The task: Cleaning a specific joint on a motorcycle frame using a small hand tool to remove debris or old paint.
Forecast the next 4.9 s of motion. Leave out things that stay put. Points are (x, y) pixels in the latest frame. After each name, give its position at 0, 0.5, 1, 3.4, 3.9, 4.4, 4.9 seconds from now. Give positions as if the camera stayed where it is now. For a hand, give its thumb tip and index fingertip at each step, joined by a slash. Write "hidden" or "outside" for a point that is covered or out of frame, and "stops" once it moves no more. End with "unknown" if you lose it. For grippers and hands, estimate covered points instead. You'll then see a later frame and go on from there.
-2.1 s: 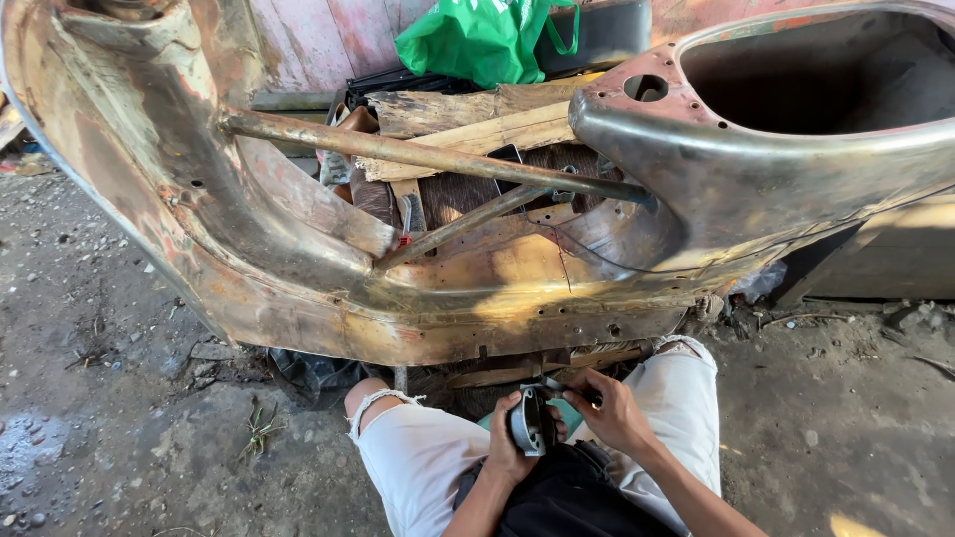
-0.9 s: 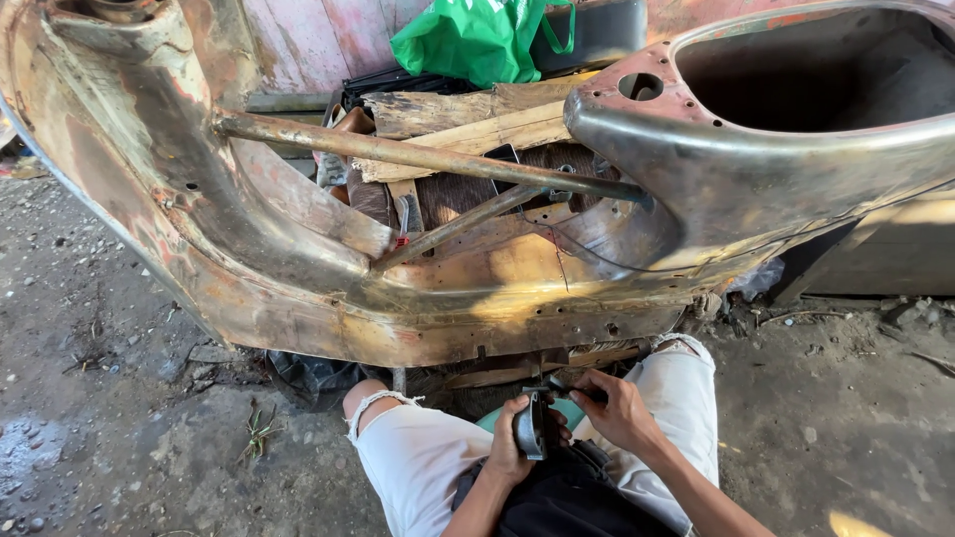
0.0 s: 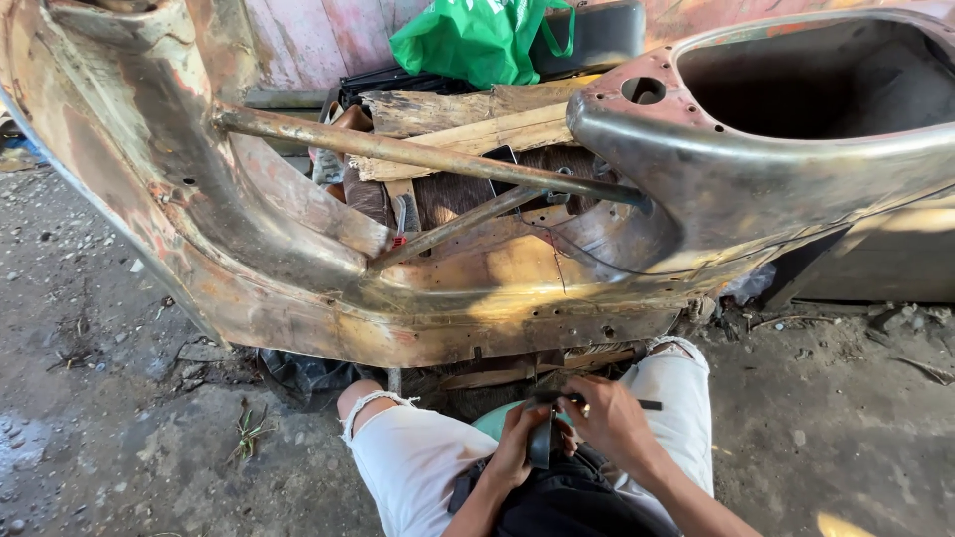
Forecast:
right hand: (567, 400)/(568, 393) (564, 402)/(566, 396) (570, 403)/(571, 399) (531, 412)/(544, 409) (536, 412)/(546, 405) (545, 422)/(555, 412) (551, 431)/(561, 421)

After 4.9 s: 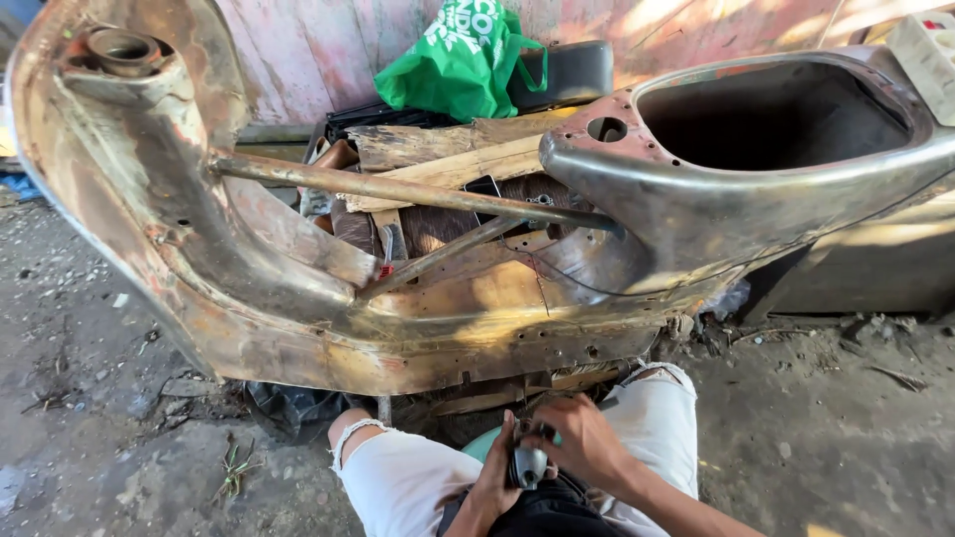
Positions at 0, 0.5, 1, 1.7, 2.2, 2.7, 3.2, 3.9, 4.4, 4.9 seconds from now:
small rounded grey metal housing: (527, 456) (524, 455) (514, 441) (501, 425) (511, 439) (521, 462) (520, 466) (515, 464) (498, 440) (493, 431)
thin flat metal scraper blade: (575, 421) (576, 428) (574, 434) (564, 439) (568, 412) (552, 415) (553, 419) (550, 418) (538, 433) (552, 447)
left hand: (508, 412)/(538, 428) (519, 423)/(537, 426) (502, 412)/(525, 407) (474, 400)/(502, 393) (489, 405)/(523, 404) (514, 425)/(537, 438) (521, 444)/(543, 449) (515, 439)/(540, 443) (482, 411)/(510, 394) (471, 410)/(491, 404)
right hand: (526, 444)/(535, 434) (533, 450)/(535, 440) (530, 448)/(536, 433) (529, 438)/(529, 423) (530, 415)/(534, 409) (534, 423)/(527, 413) (539, 427)/(537, 420) (536, 430)/(531, 422) (528, 437)/(522, 428) (514, 450)/(517, 442)

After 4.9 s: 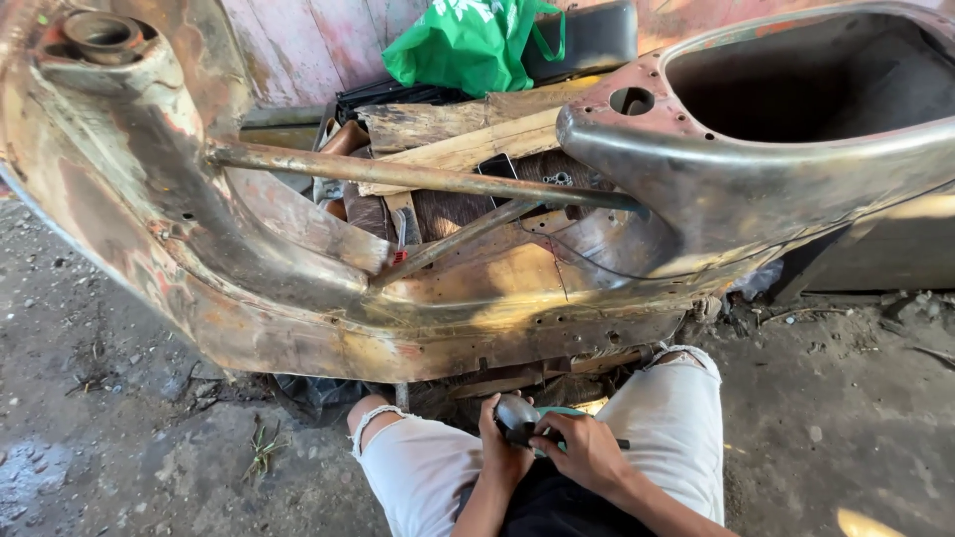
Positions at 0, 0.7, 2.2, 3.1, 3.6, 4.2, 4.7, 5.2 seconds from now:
small rounded grey metal housing: (516, 419) (522, 427) (520, 427) (532, 439) stops
thin flat metal scraper blade: (577, 439) (568, 458) (586, 453) (568, 391) (573, 408) (574, 404) (572, 404) (594, 393)
left hand: (493, 397)/(515, 391) (493, 397)/(528, 407) (504, 407)/(536, 400) (519, 412)/(551, 418) (519, 415)/(552, 427) (530, 420)/(561, 436) (526, 418)/(555, 432) (526, 417)/(550, 405)
right hand: (537, 441)/(541, 433) (542, 458)/(546, 448) (548, 456)/(542, 441) (556, 400)/(552, 388) (562, 418)/(556, 401) (561, 416)/(556, 404) (564, 413)/(563, 406) (585, 406)/(585, 401)

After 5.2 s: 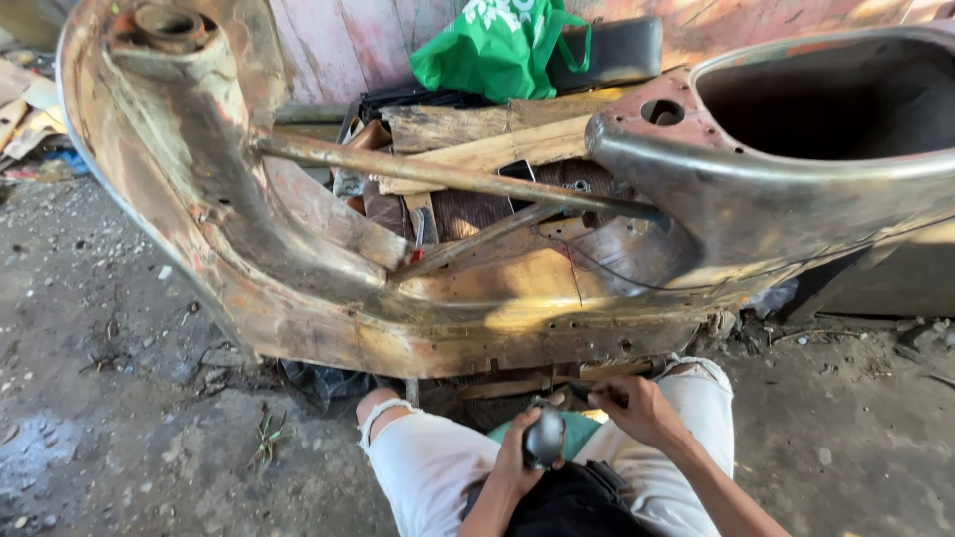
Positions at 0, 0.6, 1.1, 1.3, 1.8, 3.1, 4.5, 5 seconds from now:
small rounded grey metal housing: (543, 437) (554, 443) (558, 450) (556, 450) (547, 440) (544, 445) (532, 440) (533, 431)
thin flat metal scraper blade: (601, 394) (580, 403) (588, 404) (590, 401) (585, 404) (577, 406) (572, 439) (572, 430)
left hand: (535, 414)/(558, 404) (554, 434)/(557, 418) (564, 441)/(568, 427) (562, 438)/(558, 419) (543, 420)/(557, 406) (535, 418)/(561, 430) (519, 416)/(557, 398) (509, 399)/(539, 405)
right hand: (593, 406)/(592, 402) (572, 410)/(571, 405) (580, 411)/(577, 404) (581, 411)/(578, 404) (574, 417)/(569, 408) (572, 412)/(564, 400) (563, 451)/(558, 450) (565, 445)/(556, 430)

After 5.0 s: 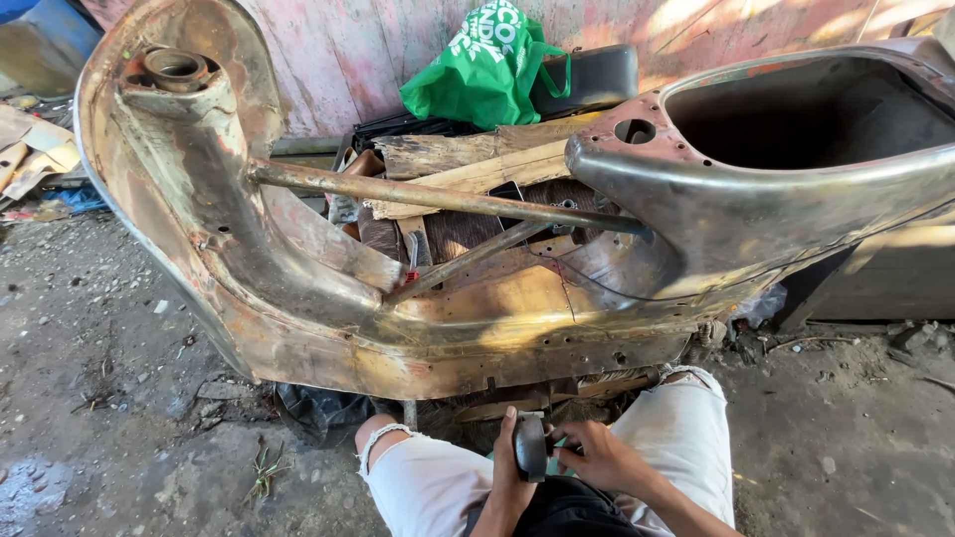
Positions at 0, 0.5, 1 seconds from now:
left hand: (505, 414)/(534, 420) (506, 416)/(531, 428) (518, 422)/(532, 449)
right hand: (561, 457)/(552, 443) (550, 463)/(541, 456) (562, 468)/(552, 470)

